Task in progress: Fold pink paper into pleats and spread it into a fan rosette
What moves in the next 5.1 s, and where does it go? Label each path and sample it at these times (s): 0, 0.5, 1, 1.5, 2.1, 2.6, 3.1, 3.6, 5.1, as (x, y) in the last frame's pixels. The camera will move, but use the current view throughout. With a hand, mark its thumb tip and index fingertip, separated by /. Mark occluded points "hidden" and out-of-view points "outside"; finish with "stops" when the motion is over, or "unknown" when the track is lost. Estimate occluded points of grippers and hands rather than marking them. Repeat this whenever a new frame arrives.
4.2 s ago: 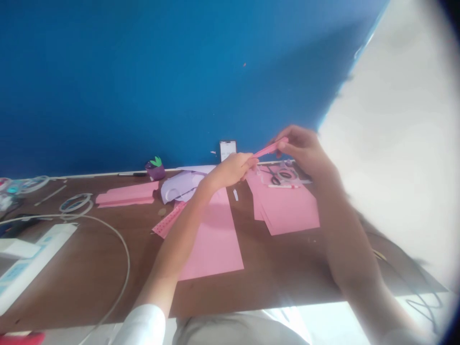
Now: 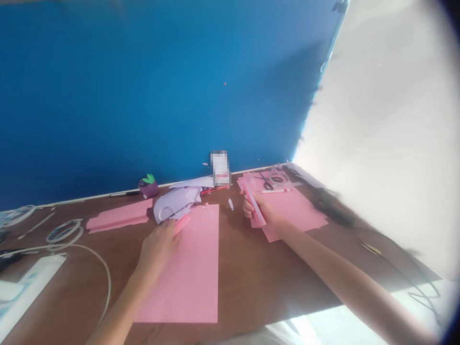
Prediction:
pleated pink paper with punched holes: (180, 225) (205, 216) (234, 205) (237, 207) (237, 209) (234, 204) (234, 203) (236, 204) (238, 202)
right hand: (250, 193)/(242, 196) (248, 195)/(245, 202) (246, 196)/(241, 202) (246, 196)/(243, 204) (247, 197)/(242, 204) (248, 198)/(243, 205) (248, 197)/(241, 199) (250, 194)/(246, 200) (257, 190)/(253, 197)

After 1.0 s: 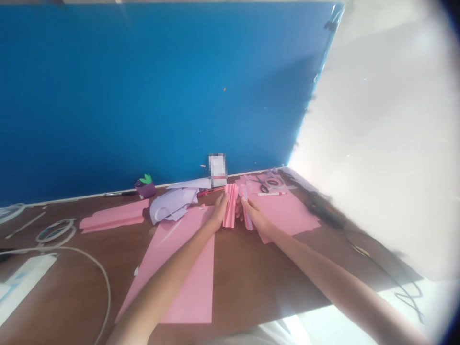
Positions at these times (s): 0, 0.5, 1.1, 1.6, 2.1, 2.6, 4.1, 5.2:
right hand: (242, 199)/(237, 205) (242, 199)/(239, 206) (242, 200)/(238, 207) (244, 201)/(239, 208) (244, 199)/(237, 201) (246, 197)/(242, 203) (252, 193)/(249, 200) (242, 205)/(234, 198)

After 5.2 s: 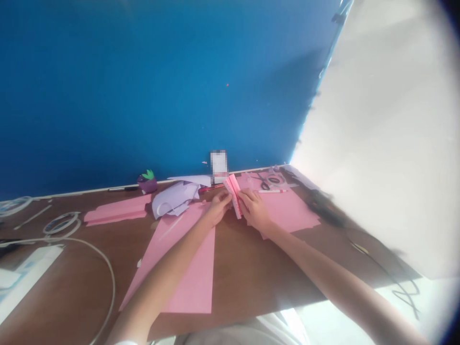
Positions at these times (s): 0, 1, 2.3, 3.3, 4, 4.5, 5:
left hand: (233, 196)/(232, 195) (234, 200)/(234, 194) (239, 198)/(241, 195) (233, 194)/(233, 196) (233, 195)/(233, 194) (231, 194)/(230, 193) (220, 187)/(223, 188)

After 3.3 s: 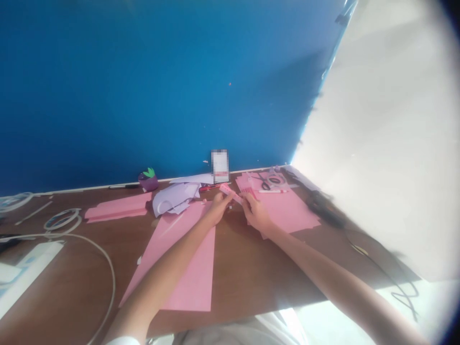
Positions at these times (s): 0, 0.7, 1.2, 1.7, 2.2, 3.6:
pleated pink paper with punched holes: (231, 194) (230, 192) (230, 194) (230, 197) (231, 192) (224, 201)
left hand: (234, 193)/(234, 195) (234, 194)/(234, 193) (232, 193)/(231, 192) (221, 186)/(224, 187) (234, 193)/(236, 193) (228, 188)/(227, 192)
right hand: (244, 201)/(238, 197) (241, 202)/(236, 199) (240, 203)/(235, 199) (238, 203)/(235, 202) (241, 203)/(237, 196) (245, 198)/(246, 188)

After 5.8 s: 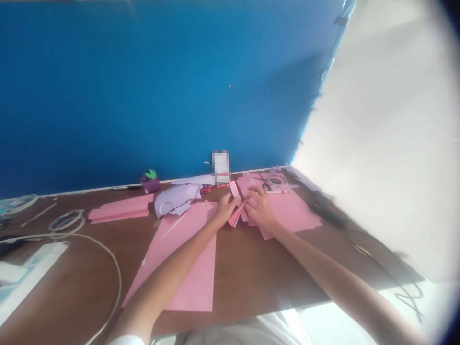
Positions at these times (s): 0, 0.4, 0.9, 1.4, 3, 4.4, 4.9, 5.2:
pleated pink paper strip: (239, 211) (240, 185) (233, 193) (236, 191) (244, 186) (251, 197) stops
white tape roll: (277, 179) (277, 179) (277, 179) (277, 179) (277, 179) (256, 160) (250, 172) (255, 180)
left hand: (240, 196)/(240, 199) (235, 193)/(234, 190) (235, 195)/(234, 194) (233, 193)/(235, 189) (235, 195)/(235, 195) (230, 190)/(228, 192) (234, 193)/(231, 191) (232, 192)/(233, 192)
right hand: (248, 203)/(246, 201) (247, 196)/(245, 201) (242, 199)/(239, 205) (243, 199)/(240, 202) (250, 193)/(250, 192) (263, 154)/(259, 155) (252, 163)/(249, 167) (250, 164)/(249, 166)

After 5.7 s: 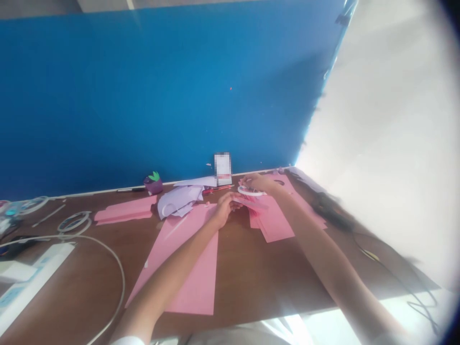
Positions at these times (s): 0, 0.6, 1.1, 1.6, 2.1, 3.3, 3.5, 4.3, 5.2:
pleated pink paper with punched holes: (246, 203) (246, 212) (245, 223) (246, 223) (245, 207) (238, 217) (239, 218) (240, 224) (228, 222)
white tape roll: (251, 190) (251, 195) (252, 193) (255, 187) (258, 178) (231, 191) (231, 191) (239, 194) (230, 188)
left hand: (236, 196)/(238, 196) (237, 195)/(237, 201) (241, 198)/(242, 207) (244, 201)/(243, 208) (232, 194)/(239, 196) (235, 194)/(237, 201) (235, 194)/(236, 203) (239, 195)/(241, 206) (236, 191)/(235, 205)
right hand: (244, 184)/(242, 185) (244, 185)/(243, 185) (245, 183)/(245, 183) (250, 174)/(252, 175) (257, 163)/(259, 164) (235, 189)/(228, 182) (234, 191)/(227, 182) (232, 181)/(234, 180) (235, 198)/(222, 178)

